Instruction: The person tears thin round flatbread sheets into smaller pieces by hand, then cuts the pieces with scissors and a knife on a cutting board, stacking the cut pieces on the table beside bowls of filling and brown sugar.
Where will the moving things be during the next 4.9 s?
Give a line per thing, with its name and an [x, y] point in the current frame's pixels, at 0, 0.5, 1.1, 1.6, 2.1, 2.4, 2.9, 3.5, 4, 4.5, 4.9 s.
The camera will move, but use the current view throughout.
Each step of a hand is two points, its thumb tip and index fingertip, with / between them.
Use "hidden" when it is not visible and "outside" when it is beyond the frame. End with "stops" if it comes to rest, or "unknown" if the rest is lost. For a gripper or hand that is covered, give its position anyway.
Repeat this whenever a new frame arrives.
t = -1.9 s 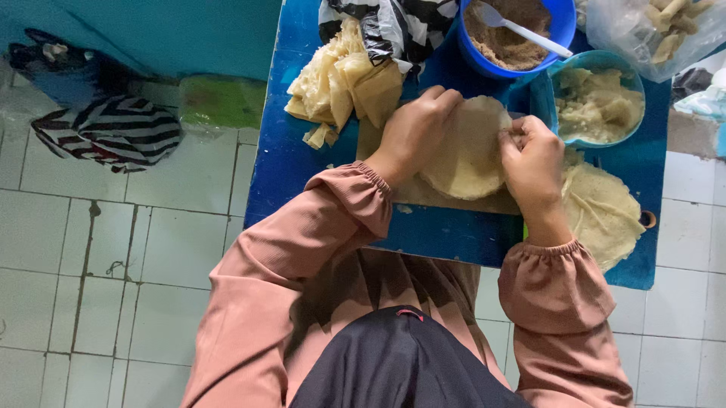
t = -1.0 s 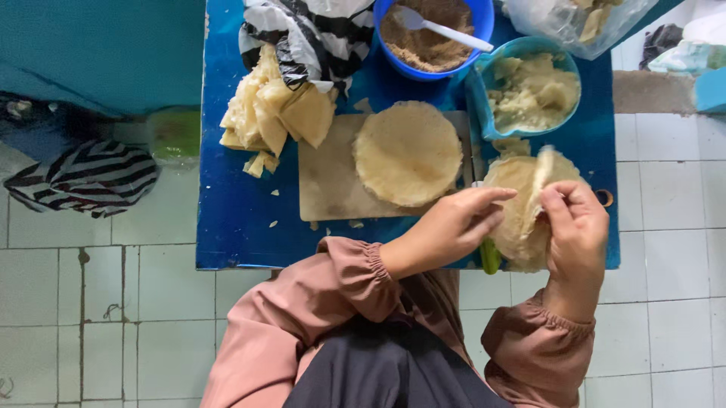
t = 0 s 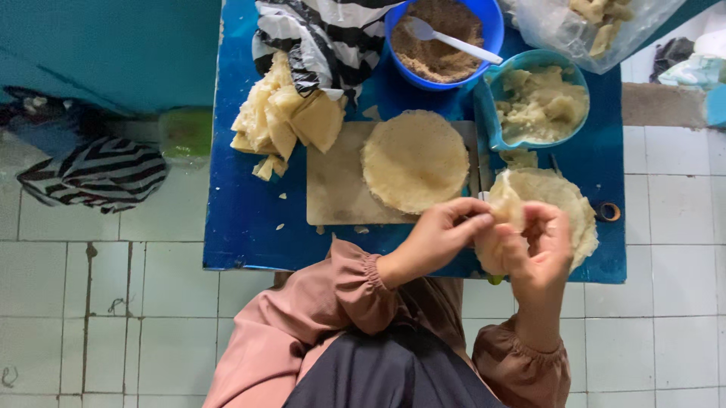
creased round flatbread sheet: [504, 221] [543, 213] [418, 232] [428, 173] [415, 161] stops
thin round flatbread sheet: hidden [441, 203] [290, 191] [290, 191] [290, 191] [310, 209] [295, 220] [360, 224] [360, 208] stops
left hand: [488, 218]/[493, 213] [389, 191]/[399, 187] [398, 217]/[397, 208] [402, 154]/[395, 136] [382, 128]/[388, 104] [308, 144]/[301, 123] [331, 247]/[314, 235] [363, 230]/[350, 208] [363, 228]/[361, 218] stops
right hand: [516, 226]/[521, 221] [598, 222]/[587, 198] [446, 205]/[439, 201] [454, 155]/[453, 155] [442, 142]/[453, 122] [346, 248]/[332, 233] [354, 213]/[352, 209] [402, 213]/[396, 209] [380, 231]/[379, 218] [376, 231]/[374, 225] [373, 236]/[374, 232]

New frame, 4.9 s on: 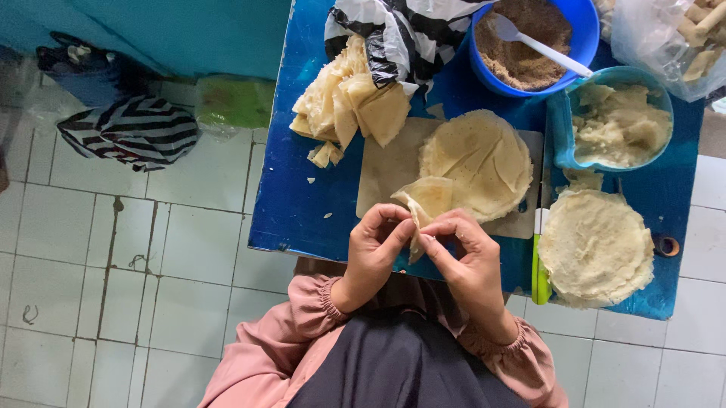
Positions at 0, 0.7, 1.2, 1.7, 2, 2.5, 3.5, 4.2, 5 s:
thin round flatbread sheet: [423, 206] [422, 206] [420, 208] [420, 209] [429, 213] [433, 222] [435, 233] [430, 251] [437, 245]
left hand: [411, 225]/[409, 217] [419, 231]/[423, 226] [417, 239]/[421, 231] [409, 241]/[405, 237] [410, 239]/[408, 231] [430, 240]/[428, 229] [438, 259]/[429, 244] [424, 250]/[419, 237] [424, 242]/[424, 230]
right hand: [423, 238]/[424, 233] [434, 239]/[438, 222] [427, 236]/[432, 227] [439, 235]/[437, 225] [444, 228]/[444, 225] [451, 236]/[456, 223] [450, 245]/[456, 240] [456, 246]/[454, 242] [471, 258]/[459, 219]

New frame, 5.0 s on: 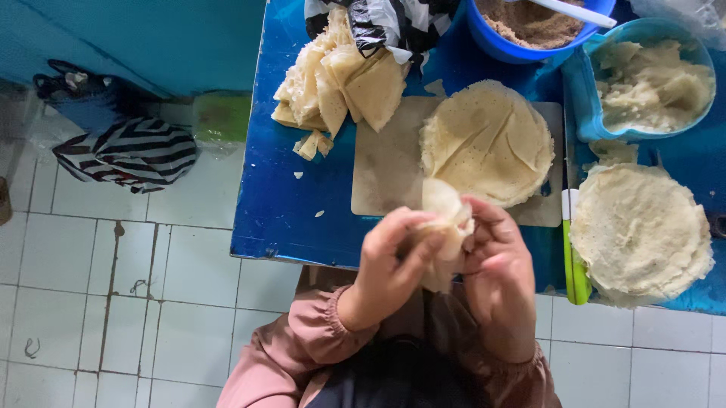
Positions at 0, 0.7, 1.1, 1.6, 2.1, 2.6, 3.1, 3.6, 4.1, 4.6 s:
thin round flatbread sheet: [446, 232] [473, 241] [534, 253] [498, 280] [454, 268] [492, 149] [481, 133] [481, 133] [481, 133] hidden
thin round flatbread sheet: hidden [362, 217] [351, 197] [313, 178] [313, 178] [313, 178] [334, 185] [284, 163] [444, 193] [487, 146]
left hand: [432, 237]/[431, 223] [294, 183]/[308, 177] [269, 162]/[278, 160] [388, 212]/[406, 193] [451, 210]/[466, 191] [463, 116]/[455, 112] [334, 166]/[316, 147] [315, 176]/[320, 153] [428, 187]/[441, 158] [456, 121]/[452, 111]
right hand: [490, 251]/[471, 207] [538, 231]/[530, 219] [619, 254]/[612, 227] [459, 260]/[457, 246] [495, 207]/[479, 199] [527, 115]/[528, 116] [486, 144]/[491, 137] [321, 173]/[330, 166] [487, 163]/[448, 147] [538, 128]/[534, 123]

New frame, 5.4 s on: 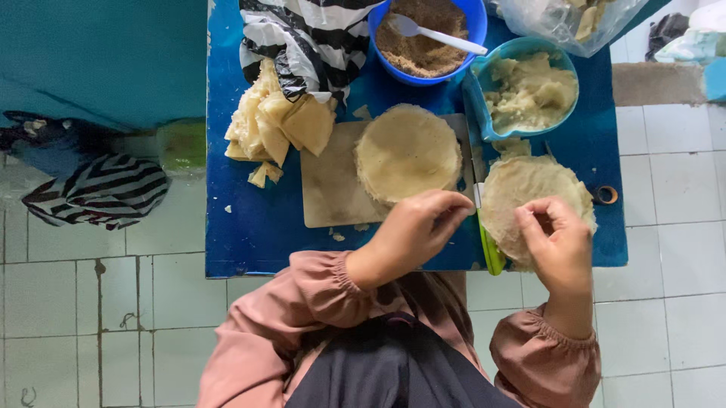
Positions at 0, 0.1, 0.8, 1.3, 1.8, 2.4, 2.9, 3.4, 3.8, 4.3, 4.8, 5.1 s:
round flatbread sheet with small holes: [533, 198] [531, 194] [481, 206] [459, 214] [445, 215] [499, 196] [379, 212] [402, 163] [395, 161] stops
thin round flatbread sheet: hidden hidden hidden hidden hidden [306, 199] [257, 197] stops
left hand: [464, 213]/[467, 204] [471, 212]/[474, 199] [484, 232]/[481, 199] [445, 223]/[451, 215] [422, 211]/[433, 195] [275, 188]/[289, 173] [407, 199]/[417, 176] [393, 132]/[392, 129] [378, 122]/[377, 116] [378, 124]/[373, 118] [403, 197]/[406, 180] [399, 214]/[404, 209]
right hand: [514, 208]/[517, 210] [491, 235]/[508, 219] [494, 202]/[499, 196] [461, 212]/[476, 191] [485, 218]/[496, 214] [552, 197]/[565, 187] [444, 188]/[440, 158] [450, 122]/[450, 121] [442, 126]/[446, 115] [442, 122]/[450, 122] [465, 194]/[486, 186] [482, 240]/[498, 213]

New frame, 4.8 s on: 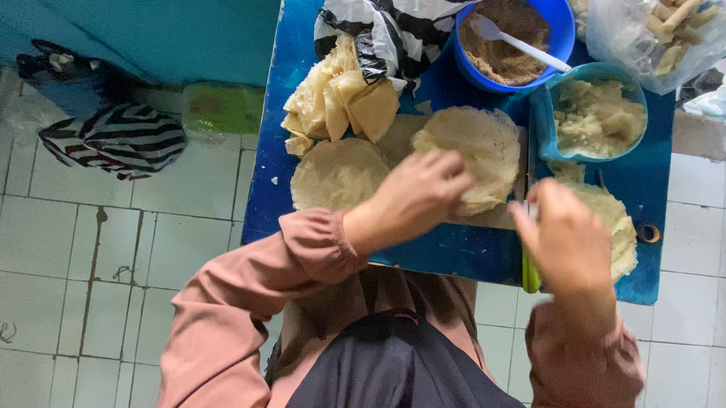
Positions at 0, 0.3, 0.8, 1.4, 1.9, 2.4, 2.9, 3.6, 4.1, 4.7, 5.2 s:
green-handled knife: [530, 212] [530, 212] [529, 215] [523, 217] [509, 224] [479, 193] [477, 192] [483, 192] [482, 190] [476, 201] [485, 227]
left hand: [452, 199]/[460, 184] [443, 216]/[450, 212] [437, 140]/[414, 116] [437, 133]/[429, 115] [447, 127]/[443, 98] [441, 130]/[429, 100] [442, 123]/[469, 92] [456, 144]/[469, 100] [453, 135]/[468, 101] [456, 166]/[470, 100] [454, 166]/[455, 104]
right hand: [512, 208]/[535, 203] [520, 256]/[543, 232] [512, 276]/[537, 264] [506, 260]/[528, 245] [506, 274]/[533, 242] [479, 233]/[489, 192] [472, 237]/[485, 191] [481, 234]/[488, 189] [482, 233]/[489, 184] [469, 239]/[492, 203] [480, 269]/[508, 239]

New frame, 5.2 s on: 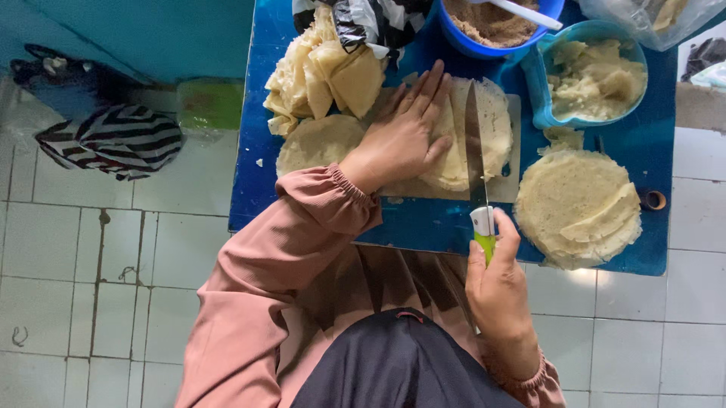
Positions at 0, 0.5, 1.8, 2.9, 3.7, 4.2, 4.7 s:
green-handled knife: [480, 201] [469, 199] [464, 203] [667, 117] [663, 123] stops
black-handled scissors: [652, 199] [652, 199] [652, 199] [652, 199] [685, 190] [612, 214] [567, 204]
left hand: [446, 141]/[444, 75] [448, 141]/[445, 76] [515, 139]/[562, 96] [429, 136]/[403, 108] [431, 133]/[408, 87] [432, 149]/[401, 132] [449, 134]/[422, 125]
right hand: [476, 246]/[504, 213] [468, 247]/[485, 200] [459, 258]/[469, 207] [656, 159]/[674, 119] [678, 205]/[695, 215] [659, 237]/[673, 233] [549, 241]/[595, 205]

